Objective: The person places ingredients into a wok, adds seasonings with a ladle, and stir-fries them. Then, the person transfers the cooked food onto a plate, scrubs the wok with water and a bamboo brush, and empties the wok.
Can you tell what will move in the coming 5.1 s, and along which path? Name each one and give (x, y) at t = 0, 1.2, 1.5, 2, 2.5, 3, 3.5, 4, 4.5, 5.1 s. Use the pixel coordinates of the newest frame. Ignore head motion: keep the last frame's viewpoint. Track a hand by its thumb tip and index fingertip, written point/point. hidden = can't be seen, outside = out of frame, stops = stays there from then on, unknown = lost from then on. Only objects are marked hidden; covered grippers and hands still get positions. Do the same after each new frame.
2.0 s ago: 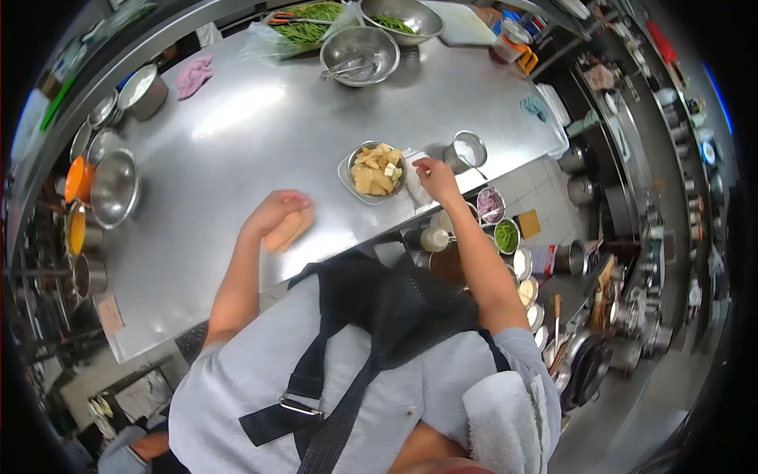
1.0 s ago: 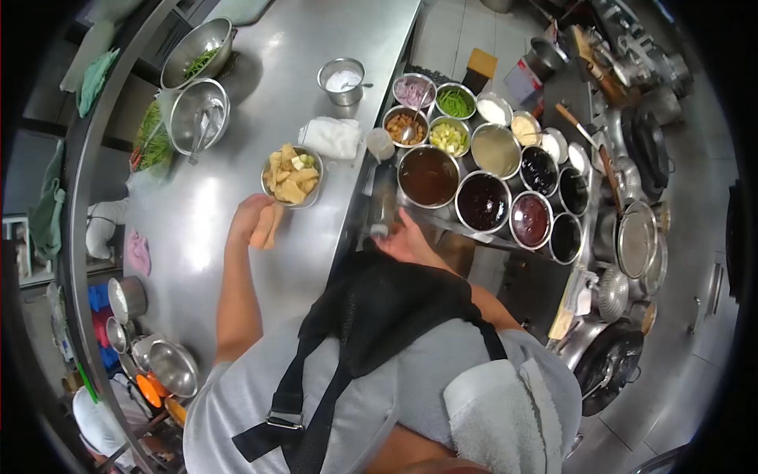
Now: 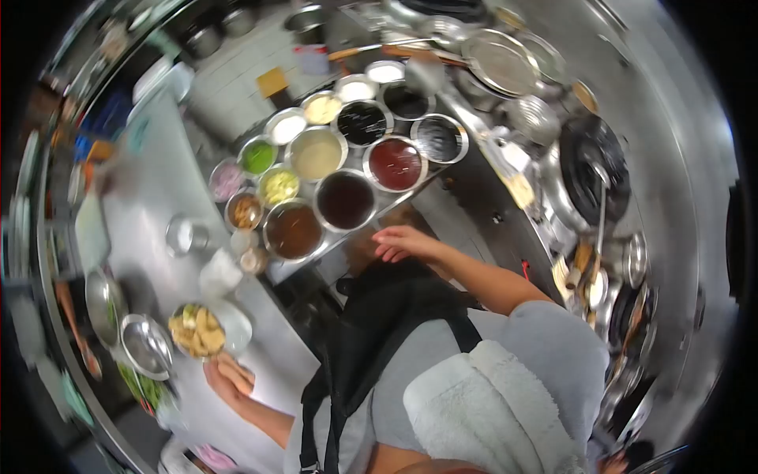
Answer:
small steel ingredient bowl: (197, 331) (613, 150) (630, 171) (642, 158) (561, 152) (290, 309) (230, 402) stops
folded orange cloth: (236, 374) (588, 151) (607, 159) (575, 168) (532, 180) (353, 338) (343, 366) (349, 349) (353, 338) (410, 316)
long steel ladle with wooden grip: hidden (601, 224) (615, 236) (633, 225) (633, 174) (470, 162) (452, 181) (446, 199) (463, 192) (494, 164)
left hand: (213, 356)/(220, 355) (599, 142)/(596, 142) (618, 157)/(614, 154) (621, 150)/(621, 146) (543, 158)/(541, 160) (329, 330)/(336, 320) (316, 348)/(318, 339) (328, 326)/(340, 321) (332, 336)/(362, 317) (421, 315)/(421, 311)
right hand: (381, 235)/(375, 238) (604, 264)/(602, 262) (613, 284)/(609, 284) (638, 276)/(644, 271) (615, 242)/(613, 234) (523, 216)/(511, 205) (493, 232)/(488, 218) (488, 244)/(474, 240) (511, 225)/(496, 227) (553, 211)/(535, 208)

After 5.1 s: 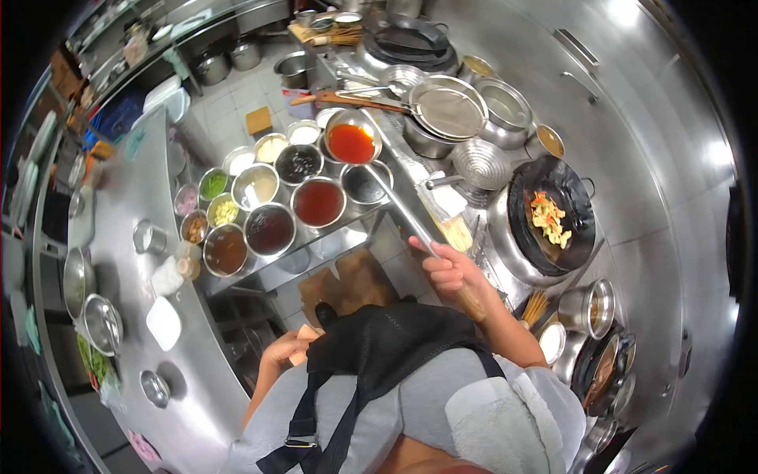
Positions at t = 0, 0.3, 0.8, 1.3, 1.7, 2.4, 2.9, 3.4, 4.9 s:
folded orange cloth: (304, 341) (329, 317) (394, 260) (446, 251) (386, 266) (399, 264) (464, 255) (493, 205) (383, 119)
long steel ladle with wooden grip: (394, 201) (509, 199) (597, 241) (579, 255) (558, 255) (548, 257) (548, 257) (549, 257) (562, 125)
left hand: (313, 341)/(318, 339) (340, 314)/(344, 310) (404, 253)/(407, 254) (454, 241)/(454, 239) (396, 257)/(399, 252) (413, 258)/(404, 254) (476, 252)/(465, 252) (503, 201)/(500, 208) (385, 111)/(393, 122)
right hand: (436, 244)/(414, 240) (531, 242)/(516, 229) (587, 271)/(593, 264) (571, 284)/(577, 275) (552, 281)/(562, 274) (475, 333)/(470, 334) (491, 335)/(489, 330) (567, 296)/(575, 294) (556, 134)/(558, 138)

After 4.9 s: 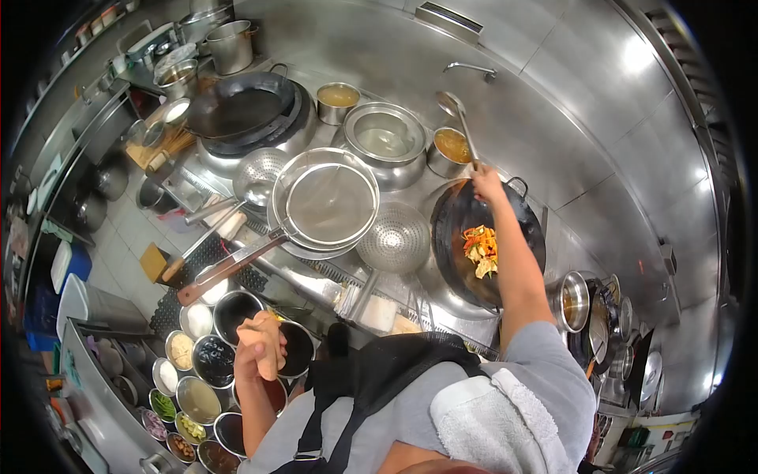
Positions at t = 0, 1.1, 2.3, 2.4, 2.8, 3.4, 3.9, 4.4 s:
folded orange cloth: (262, 341) (291, 324) (532, 396) (533, 389) (535, 380) (533, 382) (449, 369) (281, 352)
long steel ladle with wooden grip: (467, 135) (508, 154) (536, 398) (538, 400) (535, 403) (544, 405) (527, 285) (446, 141)
left hand: (258, 343)/(274, 320) (285, 326)/(306, 304) (526, 404)/(530, 388) (528, 396)/(532, 383) (530, 387)/(532, 377) (528, 388)/(531, 378) (459, 368)/(464, 352) (268, 348)/(290, 316)
right hand: (469, 171)/(473, 172) (517, 193)/(523, 198) (523, 442)/(536, 432) (528, 443)/(541, 432) (530, 444)/(544, 430) (545, 448)/(544, 437) (550, 353)/(541, 339) (457, 145)/(461, 153)

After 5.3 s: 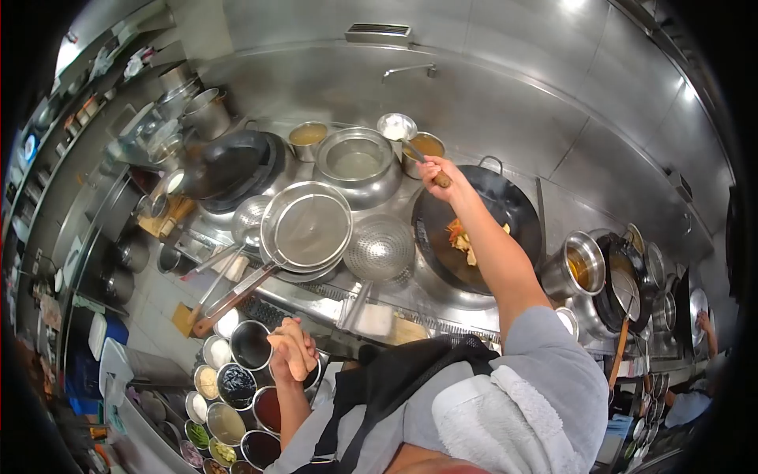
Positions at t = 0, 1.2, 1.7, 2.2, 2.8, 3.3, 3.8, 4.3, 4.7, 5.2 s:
folded orange cloth: (293, 347) (431, 313) (426, 315) (432, 313) (425, 317) (411, 318) (455, 311) (481, 298) (485, 318) (474, 321)
long steel ladle with wooden grip: (416, 152) (525, 275) (525, 268) (523, 278) (510, 273) (507, 277) (508, 282) (520, 285) (525, 292) (534, 289)
left hand: (278, 343)/(297, 316) (434, 304)/(451, 298) (431, 307)/(444, 298) (440, 304)/(449, 296) (428, 302)/(440, 302) (415, 302)/(422, 305) (460, 295)/(459, 292) (488, 276)/(484, 279) (488, 301)/(487, 299) (477, 303)/(476, 304)
right hand: (425, 154)/(422, 159) (521, 321)/(528, 303) (519, 311)/(530, 292) (526, 329)/(535, 306) (514, 323)/(520, 303) (513, 329)/(519, 305) (518, 331)/(524, 306) (534, 339)/(534, 316) (543, 358)/(547, 331) (549, 347)/(552, 323)

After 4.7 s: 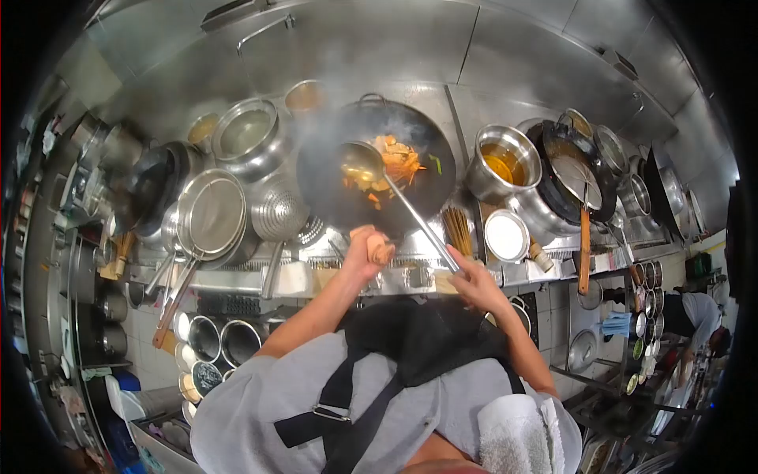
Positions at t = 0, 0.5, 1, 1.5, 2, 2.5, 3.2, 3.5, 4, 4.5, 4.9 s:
folded orange cloth: (378, 246) (372, 253) (357, 241) (357, 248) (354, 274) (361, 235) (361, 225) (360, 258) (359, 246) (351, 241) (344, 268)
long steel ladle with wooden grip: (409, 206) (426, 200) (421, 230) (406, 221) (436, 215) (419, 215) (421, 195) (397, 233) (419, 205) (408, 228) (408, 209)
black wok with loop handles: (375, 168) (375, 169) (364, 167) (367, 170) (367, 186) (374, 161) (360, 156) (360, 172) (371, 166) (364, 166) (364, 176)
left hand: (376, 227)/(374, 226) (368, 232)/(369, 234) (356, 217)/(355, 216) (356, 228)/(353, 227) (359, 255)/(359, 252) (359, 216)/(359, 216) (362, 203)/(361, 206) (358, 231)/(358, 235) (360, 231)/(360, 229) (353, 219)/(351, 219) (352, 254)/(350, 252)
right hand: (456, 277)/(454, 245) (468, 262)/(462, 233) (468, 292)/(465, 261) (455, 291)/(453, 260) (465, 266)/(464, 237) (462, 274)/(458, 248) (434, 275)/(444, 249) (441, 298)/(439, 272) (451, 257)/(453, 233) (448, 288)/(448, 262) (440, 267)/(442, 240)

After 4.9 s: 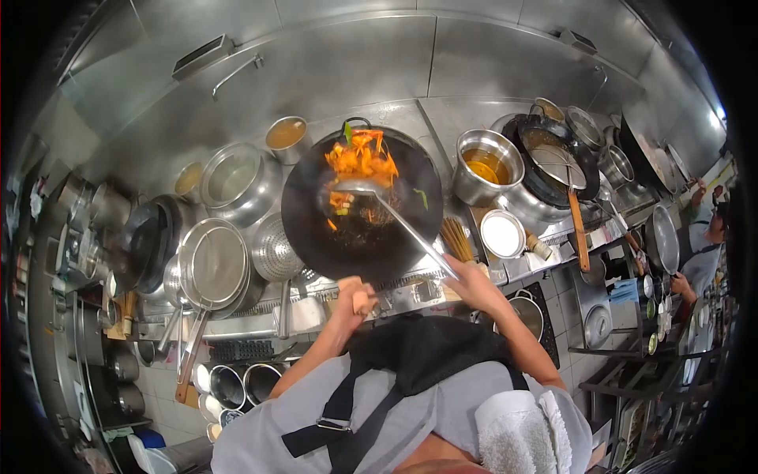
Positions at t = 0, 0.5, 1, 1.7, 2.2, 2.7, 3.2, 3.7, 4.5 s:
folded orange cloth: (356, 295) (360, 266) (355, 280) (358, 261) (362, 269) (366, 277) (360, 295) (356, 291) (328, 283)
long steel ladle with wooden grip: (409, 228) (414, 228) (410, 253) (413, 229) (458, 213) (418, 244) (410, 227) (409, 217) (455, 217)
black wok with loop handles: (361, 204) (364, 188) (357, 199) (356, 190) (363, 193) (361, 195) (362, 203) (362, 201) (343, 170)
left hand: (362, 281)/(360, 278) (356, 246)/(358, 248) (354, 259)/(353, 259) (354, 240)/(354, 241) (357, 250)/(357, 250) (361, 251)/(361, 255) (363, 281)/(365, 279) (359, 277)/(358, 277) (336, 273)/(333, 266)
right hand: (448, 277)/(445, 251) (449, 269)/(448, 247) (461, 303)/(456, 279) (452, 287)/(451, 261) (477, 281)/(483, 252) (471, 299)/(464, 272) (453, 277)/(452, 249) (447, 267)/(445, 241) (492, 237)/(498, 245)

